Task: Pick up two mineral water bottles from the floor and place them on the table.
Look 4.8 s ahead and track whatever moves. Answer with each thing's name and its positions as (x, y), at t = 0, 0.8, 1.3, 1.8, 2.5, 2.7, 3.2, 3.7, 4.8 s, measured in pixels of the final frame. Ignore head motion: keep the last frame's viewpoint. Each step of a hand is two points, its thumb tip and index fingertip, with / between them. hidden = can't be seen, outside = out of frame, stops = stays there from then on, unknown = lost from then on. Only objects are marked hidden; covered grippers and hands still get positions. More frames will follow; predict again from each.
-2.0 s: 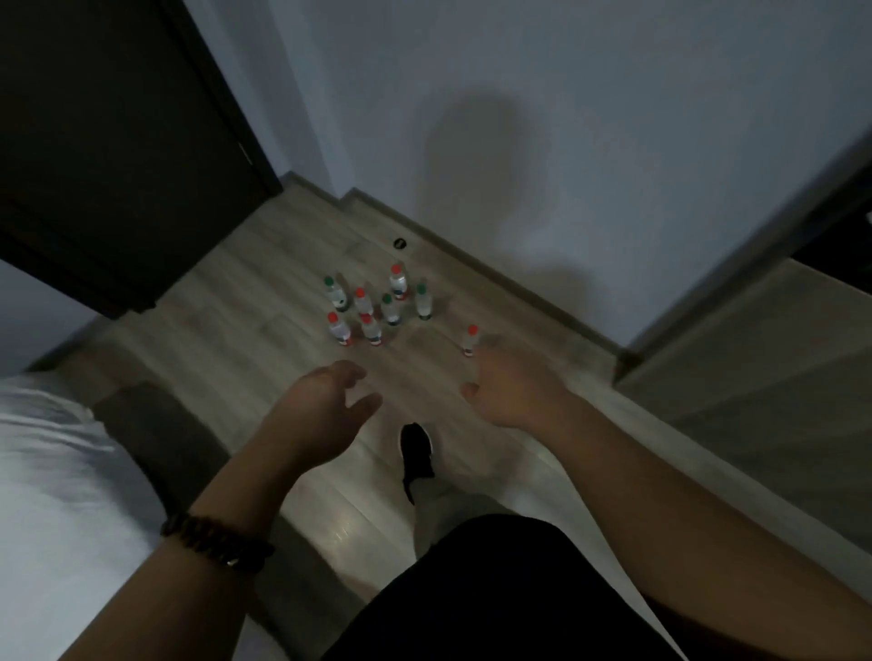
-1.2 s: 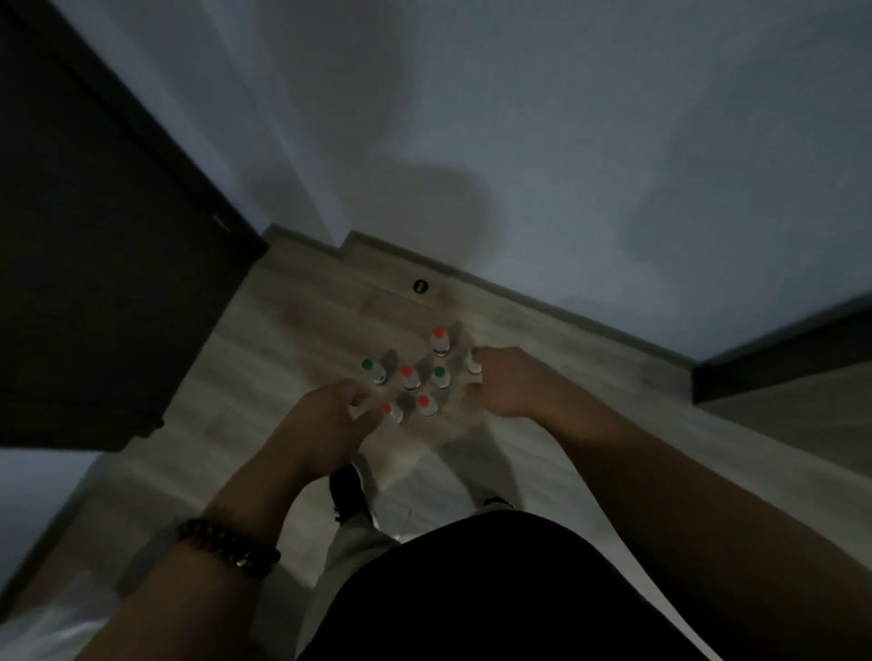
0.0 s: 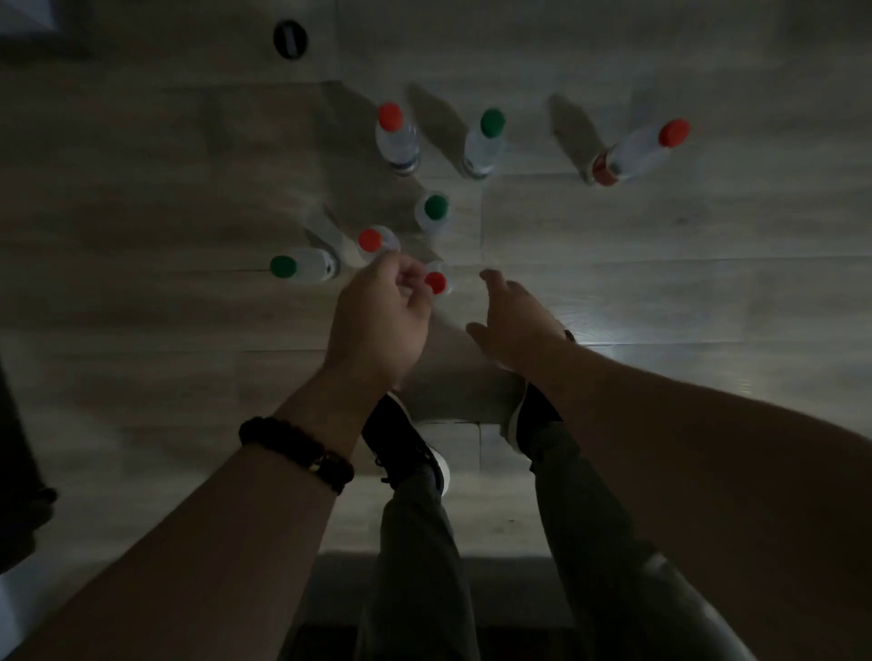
red-capped water bottle: (436, 281) (480, 315) (526, 333) (581, 366) hidden hidden hidden hidden hidden
green-capped water bottle: (433, 213) (433, 213) (435, 212) (476, 296) hidden hidden hidden hidden hidden
left hand: (426, 281)/(425, 280) (450, 246)/(420, 221) (451, 202)/(429, 188) (505, 236)/(483, 240) unknown
right hand: (469, 328)/(485, 272) (475, 272)/(482, 289) (505, 256)/(508, 279) (552, 287)/(557, 306) unknown

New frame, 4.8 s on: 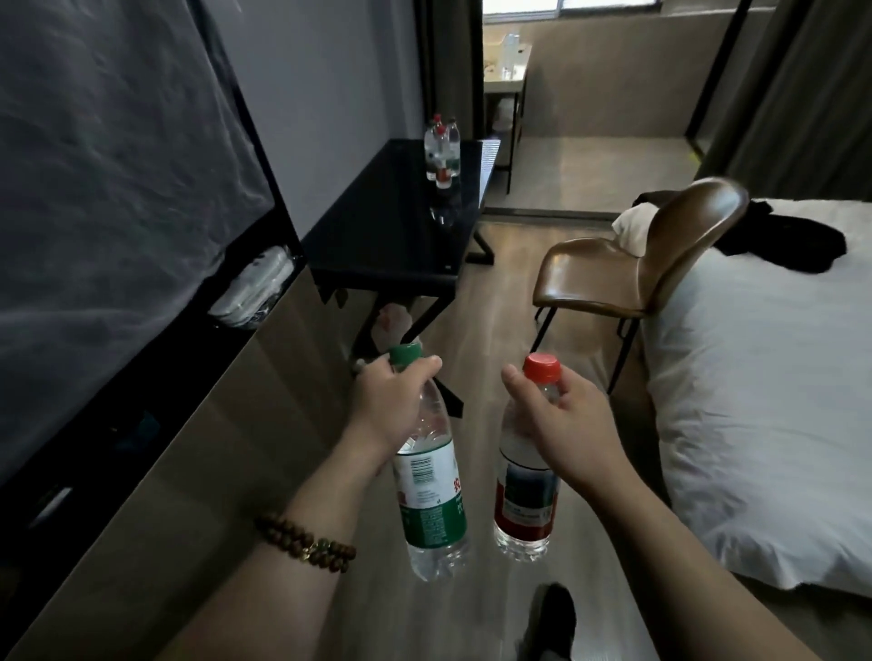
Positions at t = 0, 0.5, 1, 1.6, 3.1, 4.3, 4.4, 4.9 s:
red-capped water bottle: (529, 466) (574, 258) (578, 202) (516, 144) (443, 150) stops
green-capped water bottle: (426, 467) (511, 272) (525, 208) (478, 156) (415, 154) (419, 163) stops
left hand: (441, 359)/(429, 386) (508, 202)/(501, 226) (521, 152)/(512, 177) (469, 118)/(467, 130) (412, 136)/(401, 136) (420, 147)/(408, 147) stops
right hand: (511, 366)/(526, 404) (557, 201)/(565, 228) (560, 166)/(568, 182) (501, 114)/(507, 132) (438, 148)/(435, 147) (440, 150)/(427, 148) (440, 150)/(429, 147) (429, 123)/(425, 125)

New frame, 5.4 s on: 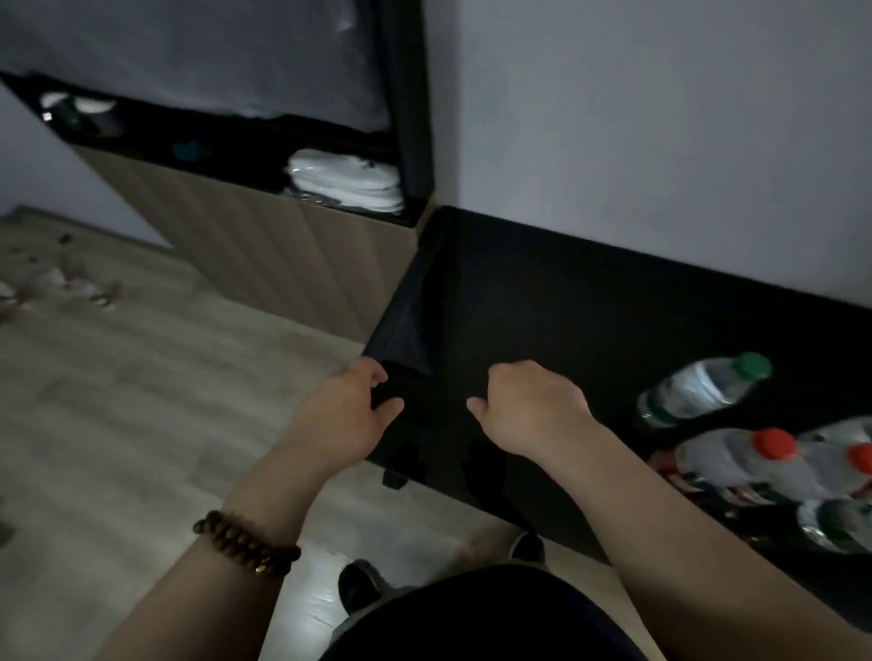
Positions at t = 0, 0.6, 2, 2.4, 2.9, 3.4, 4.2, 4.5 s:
left hand: (398, 397)/(381, 375) (65, 428)/(55, 417) outside outside outside outside outside outside
right hand: (468, 396)/(494, 402) (144, 388)/(191, 363) outside outside outside outside outside outside

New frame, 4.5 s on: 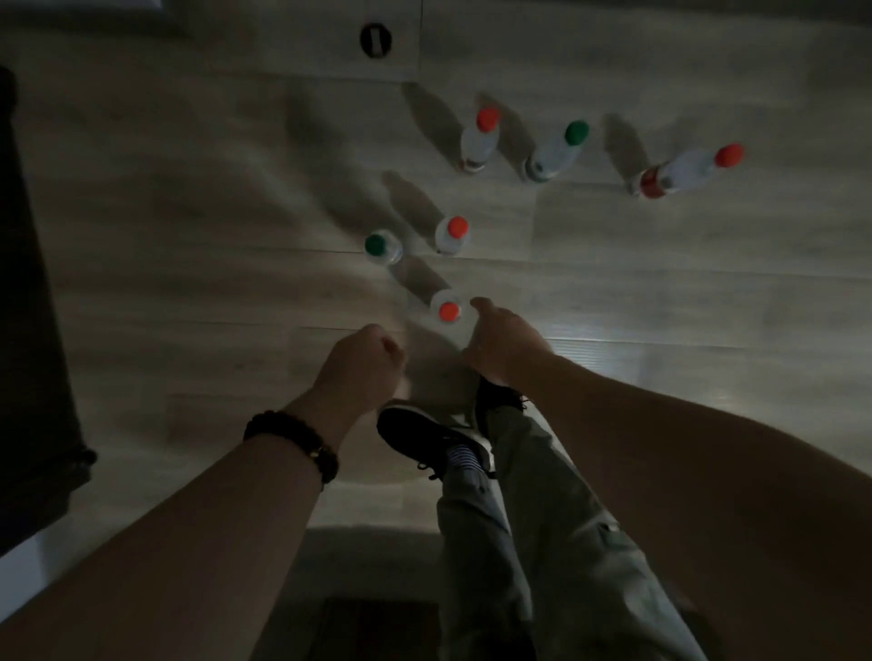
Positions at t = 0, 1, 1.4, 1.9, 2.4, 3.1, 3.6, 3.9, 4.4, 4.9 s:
red-capped water bottle: (447, 307) (444, 295) (461, 331) (527, 444) hidden hidden hidden hidden hidden hidden
green-capped water bottle: (383, 247) (385, 262) (387, 356) (391, 484) hidden hidden hidden hidden hidden hidden
left hand: (397, 346)/(389, 354) (395, 233)/(383, 249) (409, 297)/(399, 314) (442, 358)/(415, 381) unknown
right hand: (462, 354)/(475, 300) (429, 287)/(433, 280) (427, 288)/(436, 288) (487, 332)/(521, 335) unknown

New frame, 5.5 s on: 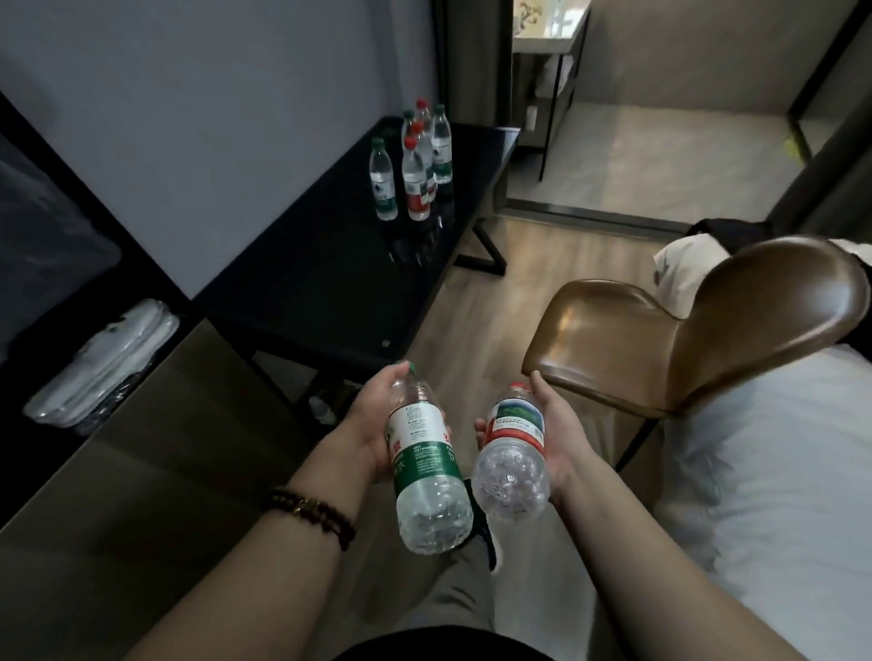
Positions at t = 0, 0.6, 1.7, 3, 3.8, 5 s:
red-capped water bottle: (514, 450) (476, 254) (384, 155) (381, 157) (368, 158) hidden
green-capped water bottle: (424, 461) (415, 242) (348, 149) (352, 155) (339, 157) hidden
left hand: (419, 365)/(431, 405) (410, 203)/(412, 224) (354, 154)/(349, 159) (356, 177)/(338, 172) (302, 298)/(281, 310) outside
right hand: (524, 369)/(481, 419) (484, 212)/(466, 242) (376, 163)/(371, 166) (378, 173)/(365, 175) (316, 252)/(325, 241) outside

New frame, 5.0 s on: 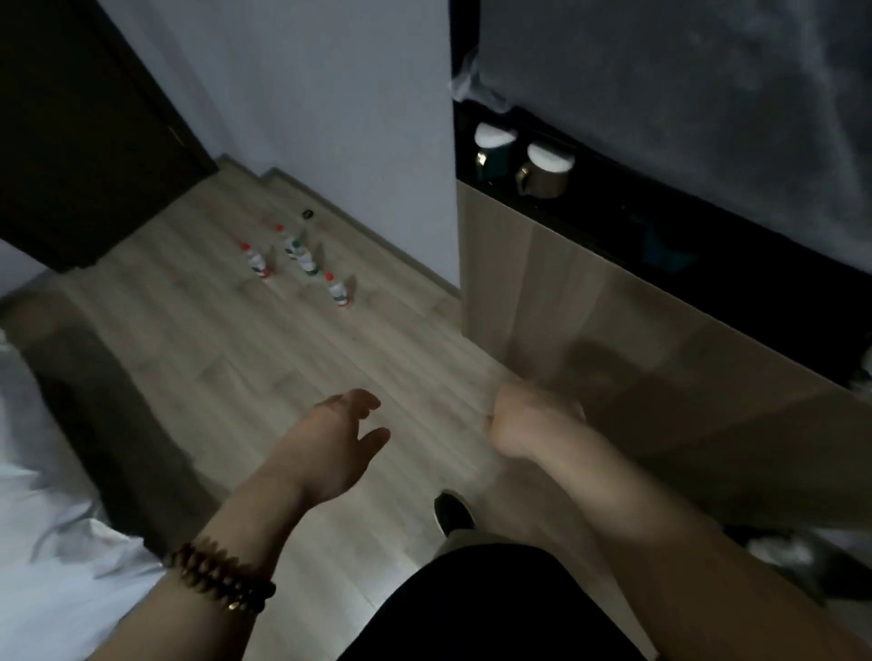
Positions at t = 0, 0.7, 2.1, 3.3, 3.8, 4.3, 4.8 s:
red-capped water bottle: (255, 260) (255, 260) (255, 260) (255, 260) (252, 258) (233, 273) (212, 272)
green-capped water bottle: (304, 256) (304, 256) (304, 256) (304, 256) (298, 261) (275, 254) (272, 255)
left hand: (385, 428)/(375, 401) (146, 264)/(151, 255) (122, 141)/(133, 144) (248, 258)/(260, 247) (257, 250)/(252, 253) (253, 248)/(245, 260) (236, 254)/(227, 256)
right hand: (496, 416)/(505, 407) (241, 258)/(261, 263) (176, 149)/(190, 157) (289, 246)/(309, 254) (293, 248)/(303, 258) (278, 244)/(279, 252) (288, 241)/(282, 248)

